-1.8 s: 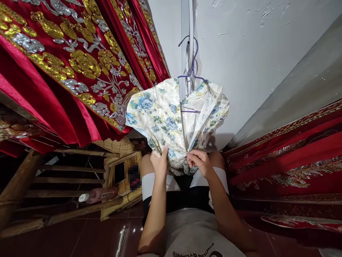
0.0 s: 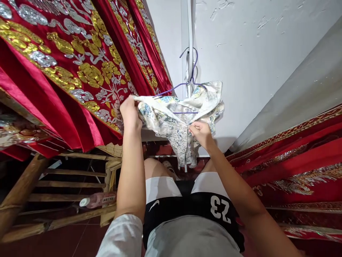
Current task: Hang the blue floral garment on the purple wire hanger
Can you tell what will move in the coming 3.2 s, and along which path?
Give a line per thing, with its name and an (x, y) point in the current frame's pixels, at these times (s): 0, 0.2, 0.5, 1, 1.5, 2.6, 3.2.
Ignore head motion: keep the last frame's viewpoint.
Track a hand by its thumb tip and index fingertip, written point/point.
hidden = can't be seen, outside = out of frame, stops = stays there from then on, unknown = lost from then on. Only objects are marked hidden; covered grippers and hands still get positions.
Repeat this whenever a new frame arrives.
blue floral garment: (182, 123) (185, 126) (194, 133) (196, 163) (196, 145) (184, 140) (196, 135)
purple wire hanger: (187, 93) (187, 93) (187, 93) (187, 93) (187, 93) (203, 92) (197, 91)
left hand: (132, 96)/(137, 101) (139, 117)/(140, 115) (166, 134)/(168, 137) (206, 144)/(206, 149) (180, 155)/(177, 158) (155, 116)/(153, 119) (159, 106)/(166, 104)
right hand: (188, 127)/(190, 133) (189, 135)/(190, 141) (196, 147)/(197, 154) unknown

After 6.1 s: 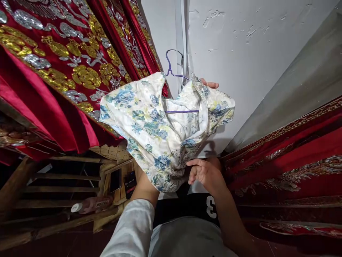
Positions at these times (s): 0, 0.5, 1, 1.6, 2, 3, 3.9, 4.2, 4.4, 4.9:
blue floral garment: (167, 131) (183, 134) (179, 133) (174, 130) (171, 131) (180, 129) (178, 127) (184, 140) (191, 146) (195, 167)
right hand: (199, 161)/(187, 166) (200, 160)/(190, 165) (188, 155)/(191, 167) (191, 151)/(193, 160) (192, 153)/(197, 162) (184, 101)/(183, 105) (186, 140)/(188, 145) (191, 156)/(195, 162) (194, 147)/(193, 156) (186, 153)/(191, 154)

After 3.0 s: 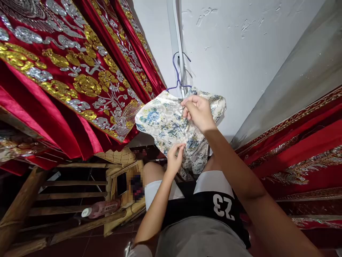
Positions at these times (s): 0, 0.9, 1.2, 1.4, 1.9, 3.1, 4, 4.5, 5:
blue floral garment: (181, 128) (179, 127) (186, 139) (193, 145) (199, 165) (183, 139) (190, 130) (187, 127) (178, 136)
purple wire hanger: (179, 87) (179, 87) (179, 87) (179, 87) (179, 87) (190, 98) (177, 90) (180, 84) (148, 103)
right hand: (183, 100)/(182, 104) (188, 139)/(190, 144) (194, 155)/(198, 160) (196, 145)/(196, 154) (189, 152)/(193, 153) (202, 121)/(202, 125) unknown

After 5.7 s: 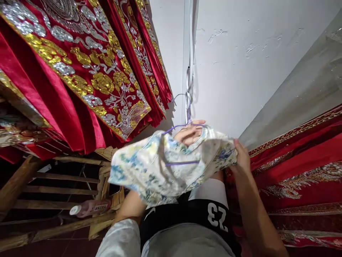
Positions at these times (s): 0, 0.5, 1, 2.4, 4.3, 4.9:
blue floral garment: (171, 166) (189, 135) (185, 135) (180, 139) (190, 135) (191, 176)
purple wire hanger: (183, 139) (195, 103) (189, 101) (187, 106) stops
left hand: (195, 125)/(201, 124) (164, 145)/(165, 142) (169, 149)/(165, 142) (163, 157)/(156, 155) (145, 134)/(148, 140) (192, 153)/(193, 156)
right hand: (234, 140)/(228, 144) (243, 111)/(237, 116) unknown

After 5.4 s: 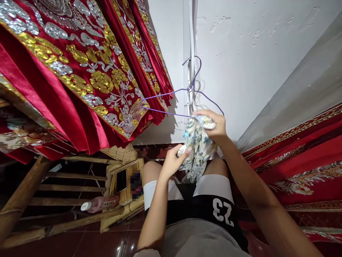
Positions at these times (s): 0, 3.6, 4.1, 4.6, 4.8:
blue floral garment: (198, 144) (176, 126) (183, 136) stops
right hand: (196, 122)/(191, 115) (217, 163)/(202, 163) (203, 159)/(195, 162) (191, 160)/(194, 169) (190, 159)/(193, 168)

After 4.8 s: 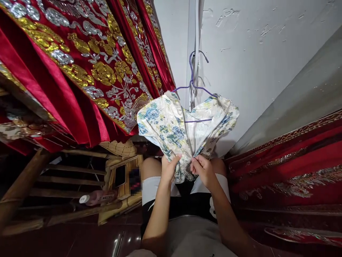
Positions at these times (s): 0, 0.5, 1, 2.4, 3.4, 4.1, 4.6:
blue floral garment: (184, 133) (194, 129) (194, 131) (213, 154) (181, 150) (190, 145) (197, 133)
purple wire hanger: (193, 99) (193, 99) (193, 99) (193, 99) (193, 99) (209, 104) (192, 93)
left hand: (180, 154)/(173, 147) (195, 163)/(197, 166) (190, 144)/(192, 140) (211, 166)/(209, 168) (157, 150)/(156, 154) (169, 111)/(174, 105) (160, 97)/(157, 97)
right hand: (190, 157)/(193, 166) (197, 140)/(199, 150) (198, 106)/(198, 119) (206, 149)/(203, 155) (199, 125)/(193, 113) (216, 133)/(211, 132) (236, 106)/(244, 110)

